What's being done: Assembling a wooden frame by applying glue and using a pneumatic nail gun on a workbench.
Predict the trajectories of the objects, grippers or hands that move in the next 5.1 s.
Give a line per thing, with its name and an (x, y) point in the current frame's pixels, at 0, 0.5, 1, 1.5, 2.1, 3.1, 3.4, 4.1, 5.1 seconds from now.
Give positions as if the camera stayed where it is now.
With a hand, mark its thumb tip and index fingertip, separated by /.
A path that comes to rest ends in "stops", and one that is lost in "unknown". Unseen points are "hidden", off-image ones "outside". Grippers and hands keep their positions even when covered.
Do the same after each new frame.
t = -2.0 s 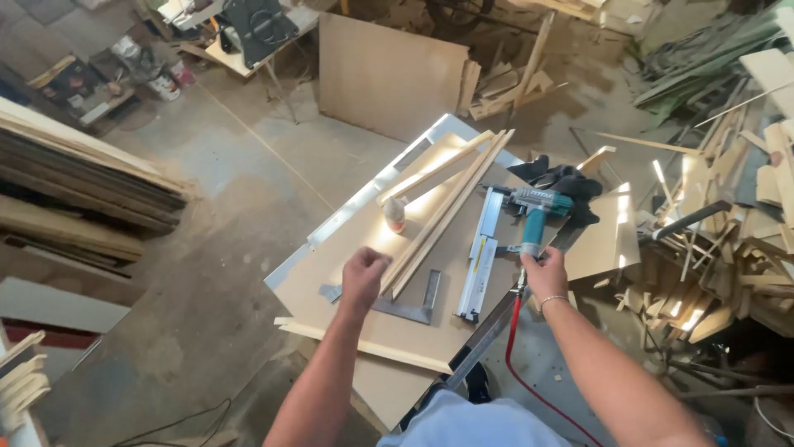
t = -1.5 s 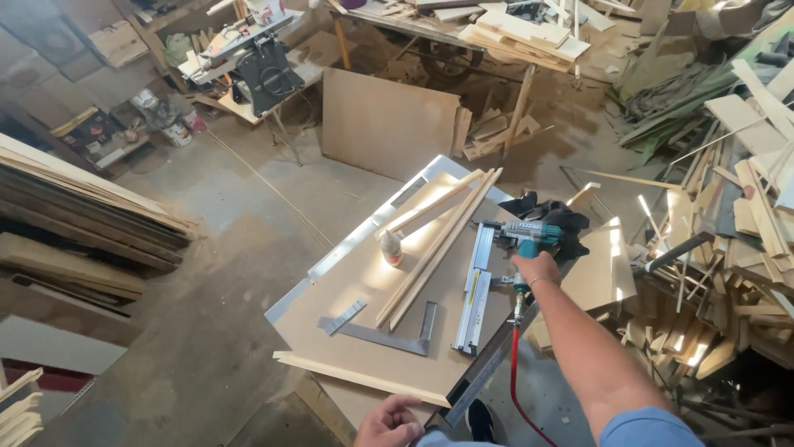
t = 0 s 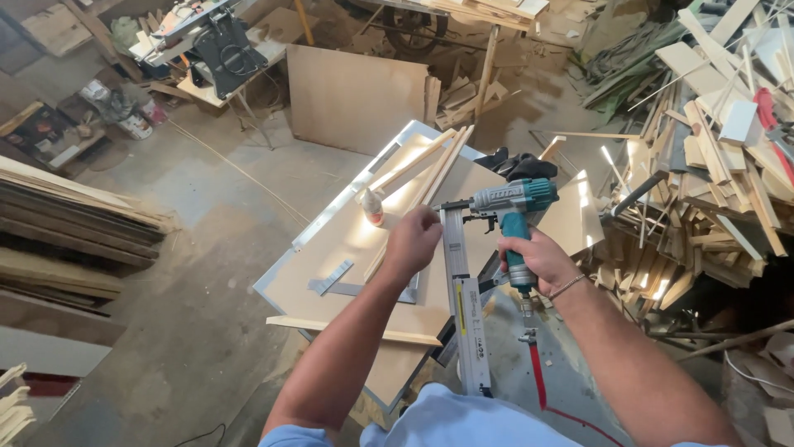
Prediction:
teal pneumatic nail gun: (506, 206) (506, 209) (509, 209) (510, 209) (538, 195) (517, 218) (512, 218) (524, 209) (512, 187)
left hand: (443, 230)/(442, 222) (462, 252)/(445, 252) (467, 245)/(447, 245) (464, 250)/(452, 243) (478, 331)/(466, 318) (458, 321)/(432, 302) (462, 316)/(432, 303) (395, 336)/(382, 320) (371, 335)/(372, 323)
right hand: (494, 246)/(505, 245) (499, 246)/(505, 243) (500, 245)/(509, 244) (500, 245)/(508, 241) (525, 224)/(531, 227) (500, 243)/(500, 243) (491, 251)/(492, 249) (520, 218)/(522, 229) (502, 195)/(524, 223)

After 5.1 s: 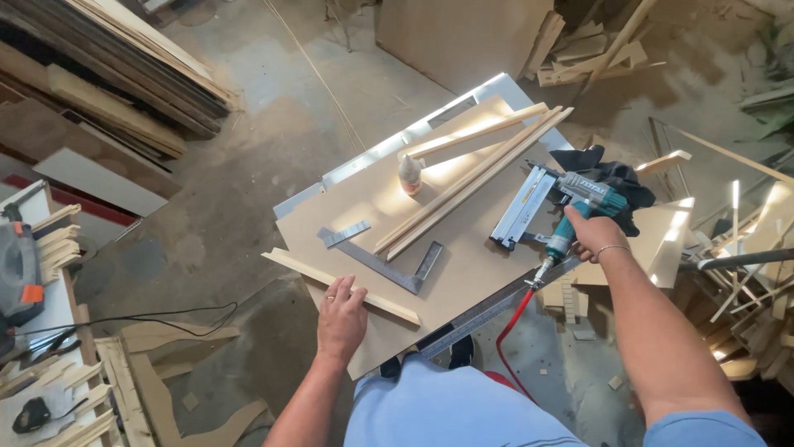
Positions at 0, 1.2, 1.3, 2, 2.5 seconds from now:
long mitered wooden strip: (480, 183) (489, 187) (489, 195) (496, 205) (494, 206)
left hand: (358, 303)/(363, 292) (426, 269)/(417, 270) (434, 277)/(425, 279) (431, 305)/(420, 291) (328, 300)/(333, 308)
right hand: (562, 206)/(575, 245) (577, 220)/(582, 229) (581, 217)/(591, 224) (454, 268)/(459, 264) (453, 276)/(470, 260)

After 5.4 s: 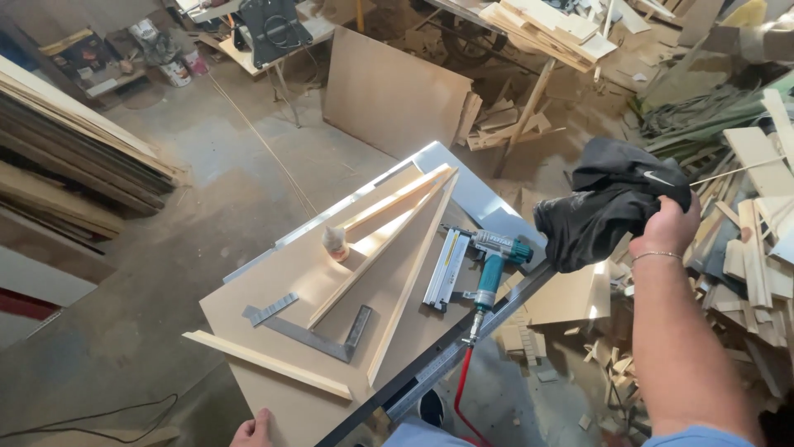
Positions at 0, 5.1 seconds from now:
right hand: (660, 202)/(669, 183) outside

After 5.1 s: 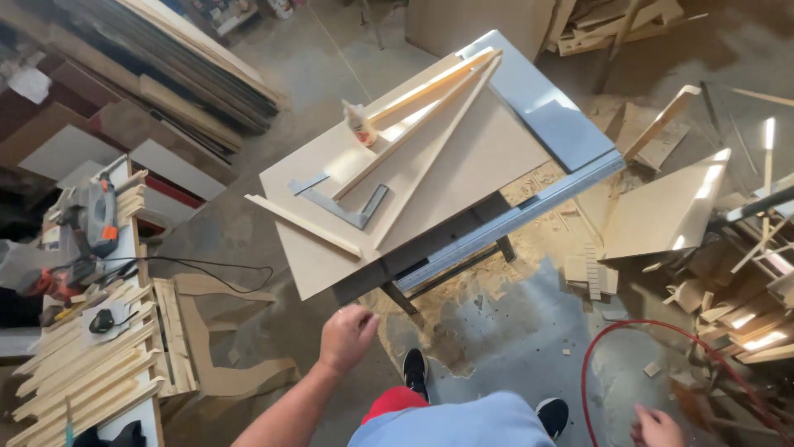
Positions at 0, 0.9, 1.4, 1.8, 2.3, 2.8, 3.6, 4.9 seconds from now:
tan MDF board: (395, 174) (403, 158) (401, 154) (395, 154) (397, 157) (415, 153) (424, 141) (405, 148)
left hand: (375, 318)/(370, 323) (311, 252)/(317, 257) (315, 246)/(317, 250) (305, 240)/(315, 249) (354, 280)/(349, 286) (376, 267)/(375, 275) (315, 255)/(331, 255) (311, 253)/(305, 238)
right hand: (614, 400)/(616, 408) (444, 231)/(444, 229) (448, 207)/(447, 211) (487, 193)/(494, 177) (475, 182)/(479, 172) (500, 176)/(502, 163) (535, 146)/(535, 156) (514, 144)/(518, 156)

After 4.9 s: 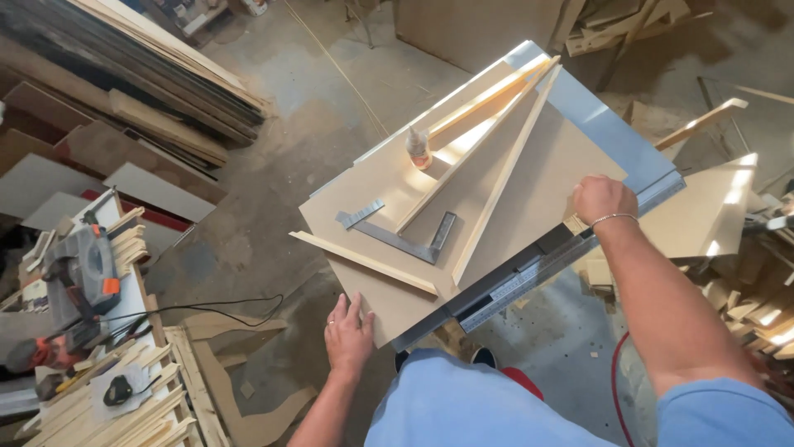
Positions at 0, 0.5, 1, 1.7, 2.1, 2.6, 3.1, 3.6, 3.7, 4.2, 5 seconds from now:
long mitered wooden strip: (506, 174) (506, 174) (506, 174) (491, 169) (484, 171) (490, 178) (492, 185) (492, 191) stops
short mitered wooden strip: (365, 261) (365, 261) (365, 261) (375, 245) (376, 242) (378, 246) (389, 248) stops
tan MDF board: (462, 194) (459, 191) (466, 188) (446, 188) stops
left hand: (370, 314)/(358, 295) (374, 312)/(362, 293) (389, 311)/(368, 288) (412, 269)/(416, 263) (414, 274)/(419, 265) (426, 278)/(428, 271) (437, 282)/(440, 275) stops
right hand: (587, 191)/(587, 201) (585, 179)/(605, 164) (537, 194)/(570, 181) (465, 234)/(490, 212) (462, 237)/(488, 217) (464, 248)/(485, 233) (462, 266)/(477, 268) (461, 273)/(471, 273) stops

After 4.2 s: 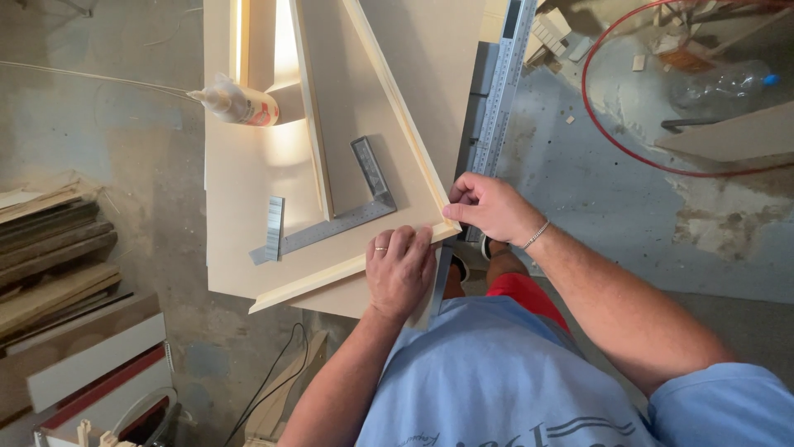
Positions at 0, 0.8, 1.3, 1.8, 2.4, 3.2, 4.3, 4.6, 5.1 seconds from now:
left hand: (431, 243)/(428, 232) (431, 242)/(428, 231) (443, 237)/(443, 228) stops
right hand: (443, 212)/(450, 200) (442, 210)/(449, 198) (443, 211)/(448, 198) (444, 212)/(449, 202) (447, 213)/(450, 202) (455, 231)/(453, 213) (458, 230)/(456, 220) (458, 232)/(457, 219) (463, 248)/(462, 233)

